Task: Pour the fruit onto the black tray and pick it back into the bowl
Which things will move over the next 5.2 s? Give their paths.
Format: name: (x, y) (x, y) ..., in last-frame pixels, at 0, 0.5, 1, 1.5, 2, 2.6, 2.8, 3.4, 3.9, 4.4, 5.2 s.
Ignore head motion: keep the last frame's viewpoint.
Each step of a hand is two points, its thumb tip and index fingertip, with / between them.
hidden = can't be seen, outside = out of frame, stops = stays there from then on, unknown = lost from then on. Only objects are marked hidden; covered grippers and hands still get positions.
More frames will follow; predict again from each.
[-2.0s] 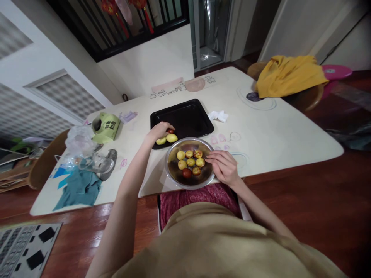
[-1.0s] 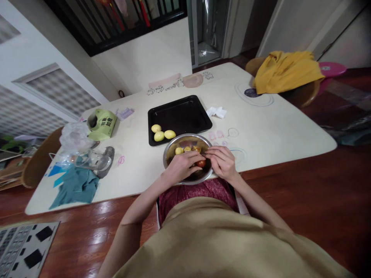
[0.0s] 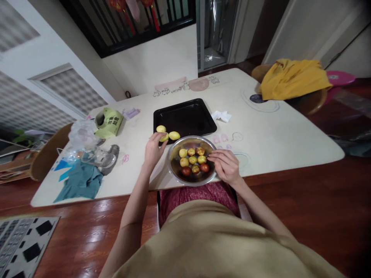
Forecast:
large yellow fruit: (163, 137) (164, 136) (167, 135) (190, 154) stops
large yellow fruit: (174, 135) (174, 135) (174, 135) (174, 135) (174, 135) (174, 135) (174, 137) (178, 130) (201, 148) (201, 159) (200, 158)
left hand: (167, 140)/(168, 136) (167, 138)/(163, 133) (171, 138)/(166, 132) (192, 159)/(192, 148) (190, 159)/(189, 147) (175, 156)/(180, 155) (177, 160)/(183, 159) (178, 162)/(184, 161) (177, 163)/(184, 161) (177, 163)/(184, 161) (164, 141)/(167, 135)
right hand: (214, 161)/(206, 159) (214, 161)/(206, 159) (214, 161)/(206, 160) (215, 160)/(206, 160) (215, 161)/(206, 161) (188, 135)/(186, 136) (176, 135)/(174, 133) (176, 134)/(175, 130) (198, 152)/(199, 143) (199, 163)/(198, 152) (214, 151)/(210, 147)

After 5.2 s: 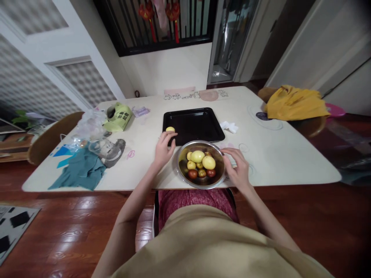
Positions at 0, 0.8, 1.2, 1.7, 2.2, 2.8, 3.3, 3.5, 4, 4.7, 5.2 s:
large yellow fruit: (170, 130) (174, 133) (192, 164) (196, 167) stops
left hand: (174, 141)/(178, 137) (179, 138)/(176, 130) (197, 173)/(194, 159) (200, 176)/(195, 162) (182, 156)/(185, 153) (184, 158)/(189, 147) (185, 159)/(190, 147) unknown
right hand: (223, 157)/(219, 153) (231, 156)/(220, 155) (230, 155)/(220, 155) (230, 155)/(220, 155) (230, 155)/(219, 155) (230, 155)/(219, 156) (230, 155)/(219, 157) (230, 155)/(219, 157) (230, 155)/(219, 157) (229, 155)/(220, 156) (216, 166)/(214, 165)

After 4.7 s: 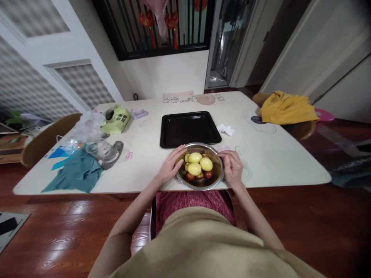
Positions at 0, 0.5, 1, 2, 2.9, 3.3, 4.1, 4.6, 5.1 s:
steel bowl: (199, 166) (200, 166) (196, 139) (185, 123) (195, 120) (200, 123) (212, 132) (196, 172) (195, 171)
large yellow fruit: (195, 158) (195, 158) (193, 133) (178, 126) hidden hidden (173, 131) stops
large yellow fruit: (206, 164) (206, 164) (204, 136) (185, 131) (185, 136) stops
large yellow fruit: (195, 169) (195, 169) (194, 142) hidden hidden hidden (177, 141) stops
dark red jujube: (209, 175) (209, 175) (207, 146) (193, 129) (197, 134) hidden hidden (192, 141) (192, 141)
left hand: (183, 161)/(188, 149) (189, 166)/(193, 150) (206, 153)/(207, 134) (191, 136)/(182, 121) (191, 136)/(184, 125) (192, 139)/(185, 126) (183, 144)/(181, 131) (172, 158)/(182, 147) (174, 161)/(185, 151)
right hand: (226, 156)/(217, 158) (213, 167)/(212, 166) (213, 141)/(211, 142) (193, 113)/(195, 118) (203, 109)/(203, 110) unknown

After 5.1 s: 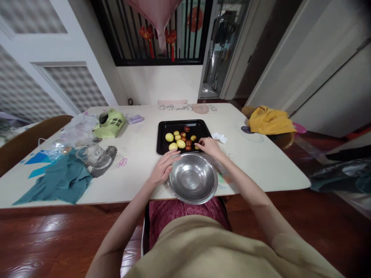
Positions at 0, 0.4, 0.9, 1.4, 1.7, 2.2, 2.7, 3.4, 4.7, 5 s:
speckled yellow jujube: (198, 146) (199, 143) (192, 172) stops
yellow-green jujube: (193, 138) (193, 138) (193, 138) (193, 138) (193, 138) (194, 138) (191, 158) (185, 171) stops
brown and yellow jujube: (188, 143) (188, 143) (188, 143) (188, 143) (188, 143) (188, 143) (188, 143) (188, 143) (191, 140) (202, 164)
left hand: (172, 168)/(183, 158) (172, 168)/(183, 159) (172, 168)/(183, 160) (171, 160)/(180, 156) (187, 142)/(190, 137) (193, 141)/(197, 139) (192, 161)/(196, 155) (182, 174)/(187, 169) (190, 142)/(196, 141) (197, 166)/(206, 162)
right hand: (195, 144)/(198, 146) (195, 146)/(196, 143) (193, 176)/(188, 172) (205, 165)/(201, 165) (214, 169)/(206, 168) (213, 169)/(205, 169) (213, 169)/(206, 170) (214, 169)/(206, 169) (213, 169)/(206, 171) (210, 171)/(206, 168)

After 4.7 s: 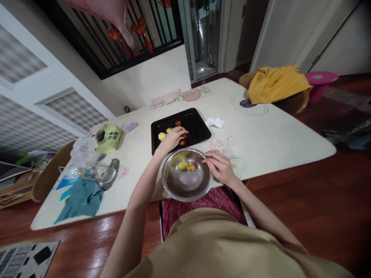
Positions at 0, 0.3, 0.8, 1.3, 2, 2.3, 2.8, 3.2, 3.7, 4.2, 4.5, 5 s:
dark red jujube: (182, 142) (182, 142) (182, 142) (182, 142) (182, 142) (182, 142) (185, 138) (186, 143) (196, 174) (197, 173) (197, 173) (193, 179)
brown and yellow jujube: (183, 135) (192, 159) (191, 171) (185, 176) (183, 179) stops
left hand: (183, 137)/(189, 135) (189, 162)/(196, 156) (185, 179)/(191, 172) (169, 174)/(179, 176) (166, 174)/(177, 176) (166, 175)/(177, 176) (166, 175)/(178, 176) (167, 175)/(178, 176) (166, 175)/(178, 176) (166, 176)/(179, 176) (166, 176)/(180, 176) (163, 165)/(174, 166)
right hand: (207, 161)/(201, 164) (203, 164)/(199, 162) (188, 177)/(185, 166) (188, 180)/(180, 179) (186, 156)/(183, 156) (183, 140)/(183, 139) (182, 144)/(183, 142) (187, 148)/(183, 143) (197, 178)/(191, 175) (199, 175)/(194, 175) (199, 169)/(195, 172) (204, 164)/(199, 167)

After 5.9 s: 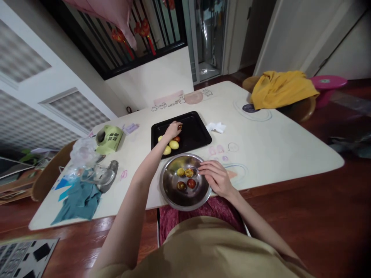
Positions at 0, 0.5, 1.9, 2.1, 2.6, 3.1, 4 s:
mottled red jujube: (179, 127) (184, 133) (196, 178) (196, 178) (193, 181) stops
left hand: (179, 130)/(183, 126) (187, 137)/(189, 131) (171, 187)/(183, 185) stops
right hand: (205, 174)/(198, 175) (205, 172)/(198, 170) (199, 181)/(191, 179) (199, 181)/(191, 179) (192, 168)/(189, 167) (181, 140)/(173, 137) (186, 143)/(180, 140)

